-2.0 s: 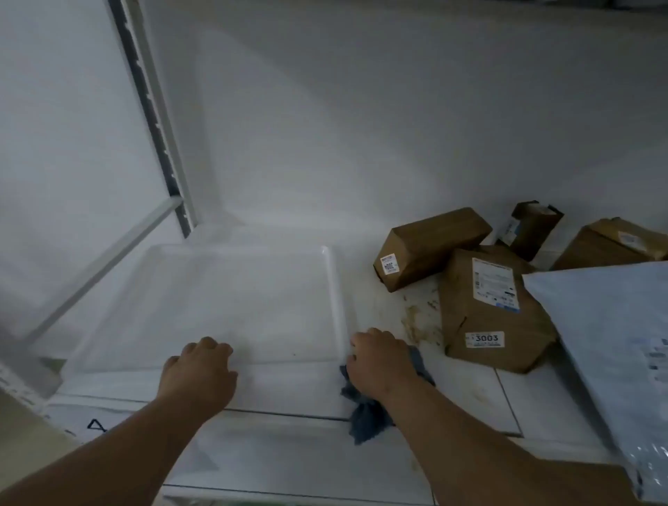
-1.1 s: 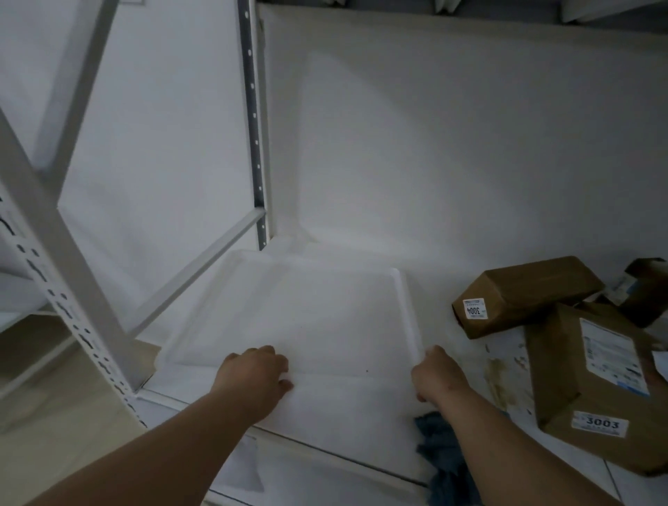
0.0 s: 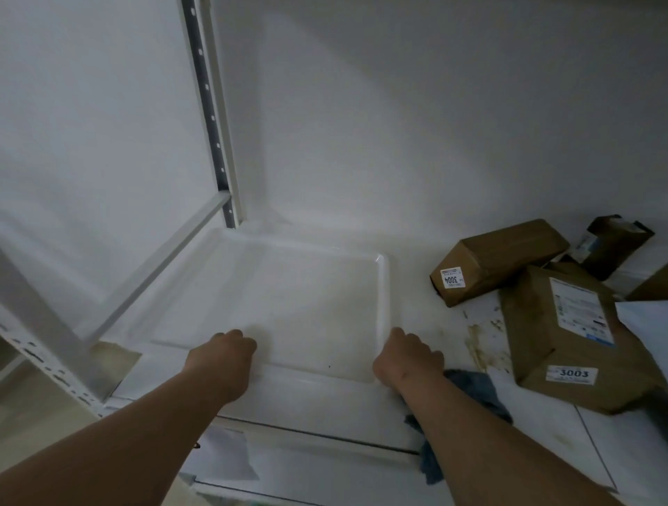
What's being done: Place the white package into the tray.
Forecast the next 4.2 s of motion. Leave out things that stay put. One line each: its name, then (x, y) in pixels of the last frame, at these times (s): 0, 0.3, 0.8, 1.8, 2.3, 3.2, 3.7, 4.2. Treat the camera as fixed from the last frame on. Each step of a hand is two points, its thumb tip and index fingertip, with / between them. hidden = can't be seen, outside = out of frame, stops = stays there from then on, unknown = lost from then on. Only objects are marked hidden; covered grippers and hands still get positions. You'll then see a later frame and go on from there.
white plastic tray: (266, 303) (266, 305) (264, 309) (242, 301) stops
white plastic mailer package: (647, 329) (647, 329) (647, 329) (647, 329) outside outside outside outside
left hand: (236, 361)/(247, 355) (264, 365)/(281, 345) (294, 379)/(296, 372) (391, 337)/(378, 335) (623, 340)/(612, 355) outside outside outside
right hand: (385, 358)/(390, 345) (409, 386)/(419, 359) (392, 361)/(400, 357) (472, 346)/(453, 321) outside outside outside outside

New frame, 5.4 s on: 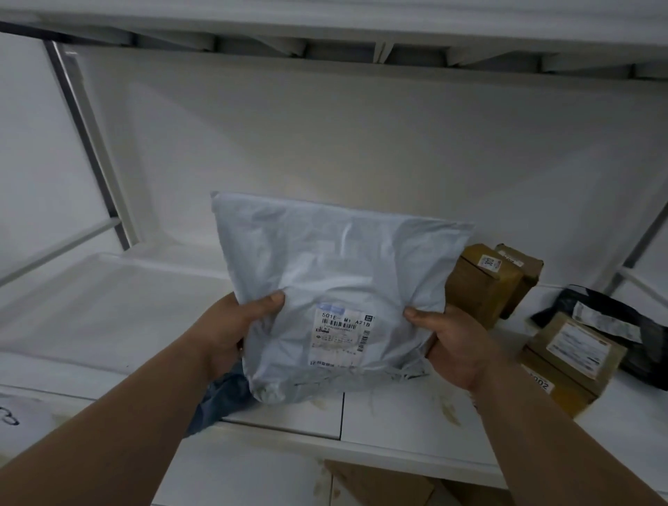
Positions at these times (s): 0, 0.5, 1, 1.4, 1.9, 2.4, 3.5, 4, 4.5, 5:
white plastic mailer package: (339, 297) (361, 304) (358, 293) (329, 324) (345, 295) (358, 266) (359, 234) (328, 280) (211, 273) (178, 306)
left hand: (291, 300)/(286, 291) (293, 301)/(293, 297) (295, 283)/(296, 270) (271, 281)/(276, 304) (271, 314)/(276, 309) (288, 289)/(243, 258) (338, 295)/(337, 267) (257, 291)/(244, 309) (179, 286)/(179, 269) (139, 283)/(158, 289)

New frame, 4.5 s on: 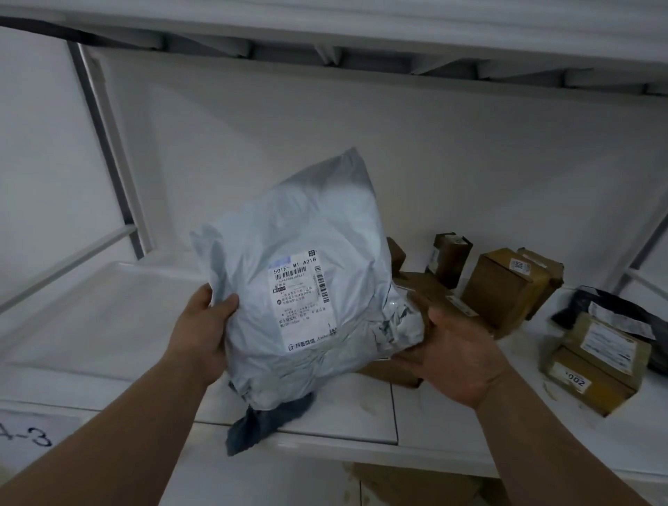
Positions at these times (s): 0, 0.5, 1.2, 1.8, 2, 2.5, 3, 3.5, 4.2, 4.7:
white plastic mailer package: (303, 282) (263, 316) (242, 301) (132, 291) (93, 292) (86, 302) (79, 302) (74, 302) (68, 305) (73, 303)
left hand: (240, 295)/(239, 278) (207, 293)/(220, 299) (145, 267)/(177, 282) (79, 308)/(79, 313) (38, 303)/(41, 305) (70, 334)/(72, 301) (72, 337)/(65, 326) (76, 339)/(81, 329) (91, 342)/(96, 309) (115, 349)/(121, 318)
right hand: (418, 307)/(396, 296) (330, 315)/(333, 307) (302, 290)/(301, 284) (223, 309)/(231, 277) (175, 304)/(206, 279) (142, 330)/(180, 307) (143, 328)/(176, 293) (137, 322)/(182, 291) (147, 329)/(187, 303) (141, 342)/(165, 319)

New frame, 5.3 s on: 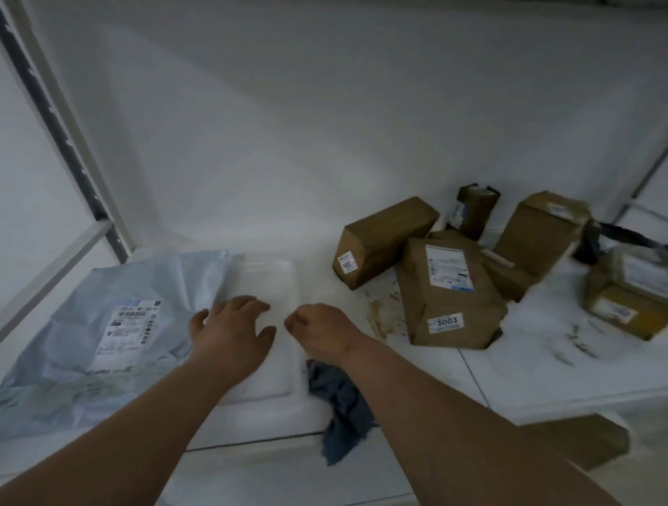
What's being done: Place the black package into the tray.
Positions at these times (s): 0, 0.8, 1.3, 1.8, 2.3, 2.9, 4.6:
black plastic mailer package: (616, 242) (616, 242) (616, 242) (616, 242) (625, 247) (635, 254) (480, 283)
left hand: (274, 321)/(269, 297) (593, 280)/(580, 290) (641, 268)/(624, 251) (644, 260)/(611, 250) (643, 262)/(607, 252) outside (506, 280)/(519, 260)
right hand: (288, 319)/(297, 335) (614, 300)/(595, 309) outside outside outside outside (619, 255)/(639, 249)

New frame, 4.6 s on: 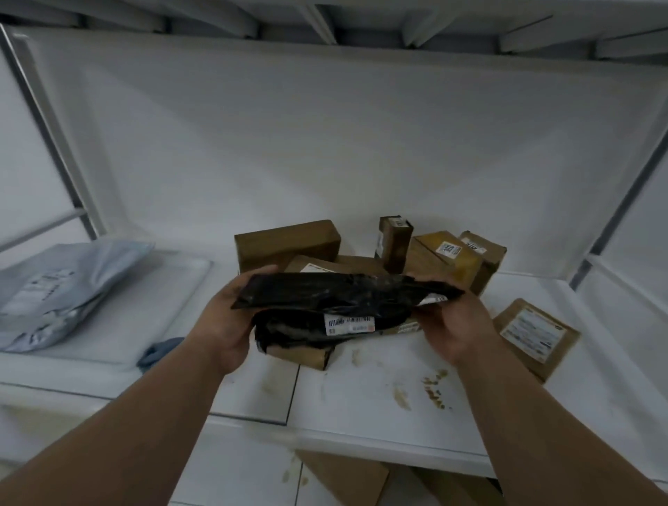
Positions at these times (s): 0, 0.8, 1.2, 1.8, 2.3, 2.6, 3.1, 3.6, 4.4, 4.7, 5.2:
black plastic mailer package: (339, 306) (290, 345) (307, 331) (299, 291) (251, 271) (250, 237) (207, 261) (180, 283) (160, 320) (170, 317) (197, 297)
right hand: (421, 291)/(415, 284) (341, 343)/(340, 348) (383, 300)/(378, 276) (402, 277)/(382, 296) (335, 274)/(294, 326) (261, 266)/(253, 256) (215, 218)/(217, 203) (175, 219)/(178, 212) (113, 246)/(121, 231) (165, 220)/(151, 230) (181, 196)/(162, 211)

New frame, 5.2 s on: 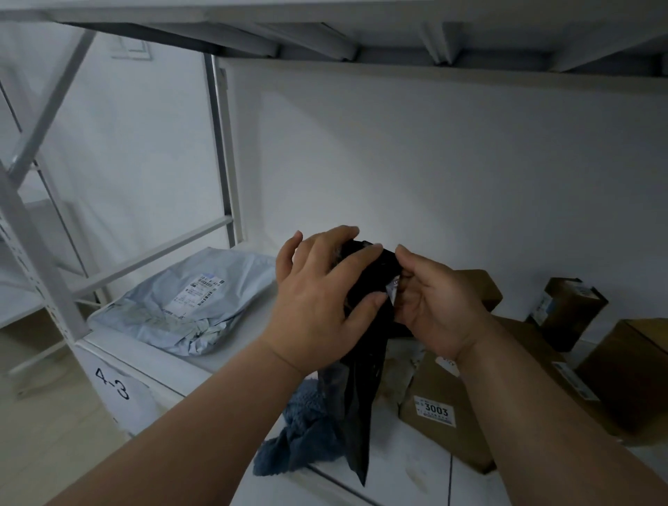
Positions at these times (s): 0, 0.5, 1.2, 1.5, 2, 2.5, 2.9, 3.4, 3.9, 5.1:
black plastic mailer package: (360, 349) (372, 336) (262, 278) (256, 288) (255, 288) (269, 281) (250, 267) (211, 258) (183, 253) (203, 270)
left hand: (374, 291)/(373, 254) (356, 235)/(350, 234) (240, 229)/(257, 229) (216, 239)/(245, 247) (201, 237)/(221, 242) (209, 240)/(222, 247) (201, 257)/(201, 245) (190, 216)/(158, 166) (169, 213)/(175, 207) (169, 253)/(179, 237)
right hand: (396, 249)/(363, 259) (362, 295)/(354, 292) (290, 257)/(295, 247) (303, 267)/(329, 278) (305, 279)/(311, 272) (315, 275)/(320, 266) (301, 273)/(305, 270) (261, 221)/(248, 218) (248, 227)/(296, 232) (235, 263)/(263, 264)

